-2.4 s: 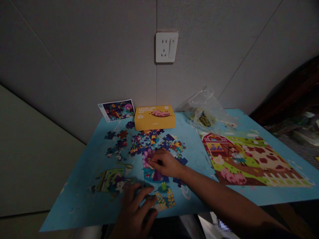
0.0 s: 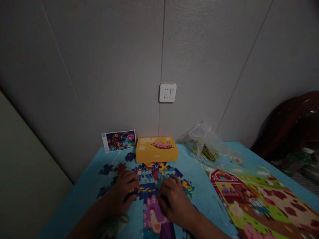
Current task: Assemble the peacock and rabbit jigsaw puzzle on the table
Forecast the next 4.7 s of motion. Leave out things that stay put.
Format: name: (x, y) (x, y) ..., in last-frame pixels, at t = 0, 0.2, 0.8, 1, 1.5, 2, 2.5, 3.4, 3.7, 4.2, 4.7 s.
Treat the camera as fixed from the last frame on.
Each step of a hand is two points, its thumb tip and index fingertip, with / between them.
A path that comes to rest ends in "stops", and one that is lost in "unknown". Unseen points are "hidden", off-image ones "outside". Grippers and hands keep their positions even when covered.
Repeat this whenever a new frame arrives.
left hand: (133, 194)/(138, 193) (131, 191)/(135, 191) (133, 188)/(136, 189) (133, 186)/(137, 185) (133, 181)/(137, 182) (132, 175)/(134, 168) (136, 180)/(142, 173) (139, 183)/(146, 179) (137, 182)/(141, 177) (136, 180)/(140, 176) (135, 179)/(141, 175)
right hand: (161, 198)/(159, 200) (161, 201)/(159, 203) (181, 171)/(180, 170) (177, 177)/(181, 172) (174, 184)/(174, 176) (165, 168)/(163, 160) (166, 175)/(164, 174) (157, 184)/(152, 176) (159, 179)/(158, 172) (163, 174)/(161, 160) (156, 184)/(154, 179)

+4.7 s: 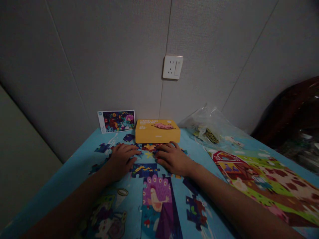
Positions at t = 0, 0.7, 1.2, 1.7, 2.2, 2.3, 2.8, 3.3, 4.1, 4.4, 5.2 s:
left hand: (135, 157)/(141, 154) (103, 141)/(104, 140) (108, 147)/(100, 145) (119, 150)/(115, 147) (120, 159)/(121, 155) (118, 155)/(123, 153) (135, 164)/(132, 154) (131, 151)/(133, 144) (142, 162)/(146, 149) (140, 161)/(144, 152) (139, 163)/(147, 146)
right hand: (158, 161)/(155, 158) (170, 159)/(167, 159) (169, 159)/(167, 159) (168, 159)/(167, 161) (168, 159)/(167, 161) (168, 160)/(167, 161) (167, 160)/(166, 162) (152, 167)/(148, 154) (157, 158)/(156, 153) (160, 155)/(159, 152) (161, 152)/(158, 152)

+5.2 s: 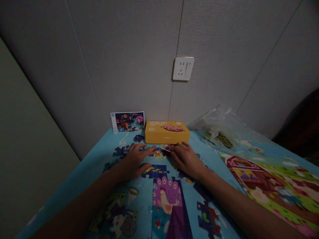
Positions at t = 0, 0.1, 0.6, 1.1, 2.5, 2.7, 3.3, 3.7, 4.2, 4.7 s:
dark blue corner puzzle piece: (202, 191) (202, 191) (202, 191) (202, 191) (202, 191) (202, 191) (199, 186) (191, 176) (182, 164) (172, 169)
left hand: (149, 164)/(156, 148) (150, 166)/(158, 148) (150, 168)/(159, 161) (151, 169)/(158, 161) (147, 175)/(153, 163) (146, 175)/(153, 163) (146, 175)/(153, 164) stops
right hand: (171, 154)/(167, 154) (170, 156)/(166, 153) (172, 160)/(168, 149) (175, 159)/(169, 148) (204, 170)/(205, 159) (205, 182)/(207, 169) (201, 196)/(199, 181) (183, 163)/(177, 164) (183, 157)/(178, 157) (172, 168)/(165, 165)

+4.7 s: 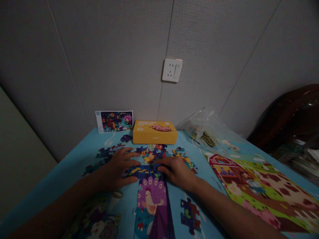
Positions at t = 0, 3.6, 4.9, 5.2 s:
navy patterned puzzle piece: (173, 170) (173, 170) (163, 159) (148, 171)
left hand: (133, 178)/(140, 166) (135, 176)/(141, 165) (133, 178)/(136, 168) (144, 180)/(143, 176)

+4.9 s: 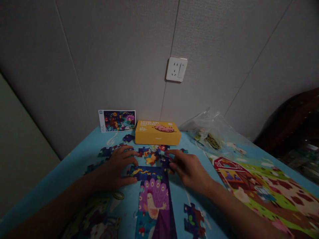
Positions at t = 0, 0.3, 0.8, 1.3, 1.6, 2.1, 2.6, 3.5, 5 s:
purple peacock puzzle section: (156, 207) (156, 207) (150, 211) (158, 210) (162, 207) (164, 201) stops
dark blue corner puzzle piece: (159, 173) (159, 173) (159, 173) (163, 167) stops
navy patterned puzzle piece: (166, 161) (151, 173) (133, 157) hidden hidden hidden hidden hidden hidden
teal patterned puzzle piece: hidden hidden hidden hidden hidden (181, 152) (173, 152) (151, 168) (129, 153)
left hand: (135, 179)/(137, 169) (146, 182)/(145, 178) (130, 156)/(136, 153) (130, 160)/(139, 158) (131, 158)/(137, 153) (129, 151)/(130, 143) (133, 154)/(134, 146) (143, 170)/(141, 179) (124, 150)/(124, 147)
right hand: (173, 165)/(166, 157) (156, 180)/(153, 178) outside/(136, 214) (155, 232)/(147, 204) (156, 195)/(153, 188) (182, 155)/(184, 152) (175, 156)/(171, 147) (159, 170)/(159, 169) (167, 163)/(164, 157)

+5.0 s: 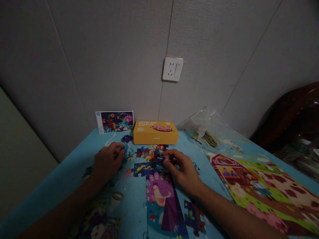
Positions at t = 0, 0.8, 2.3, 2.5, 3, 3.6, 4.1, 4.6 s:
dark blue and purple puzzle piece: (160, 159) (144, 173) (139, 180) stops
dark teal puzzle piece: hidden hidden hidden (180, 156) (179, 155) (163, 166) (173, 160) (179, 155)
left hand: (123, 150)/(122, 148) (137, 171)/(140, 169) (138, 196)/(141, 183) (138, 196)/(141, 184) (139, 194)/(143, 183) (142, 181)/(150, 159) (138, 170)/(146, 160) (131, 156)/(132, 148)
right hand: (165, 162)/(162, 156) (158, 178)/(152, 176) (157, 180)/(154, 171) (160, 176)/(157, 171) (181, 159)/(182, 153) (165, 163)/(159, 161) (175, 156)/(175, 150) (177, 157)/(181, 148)

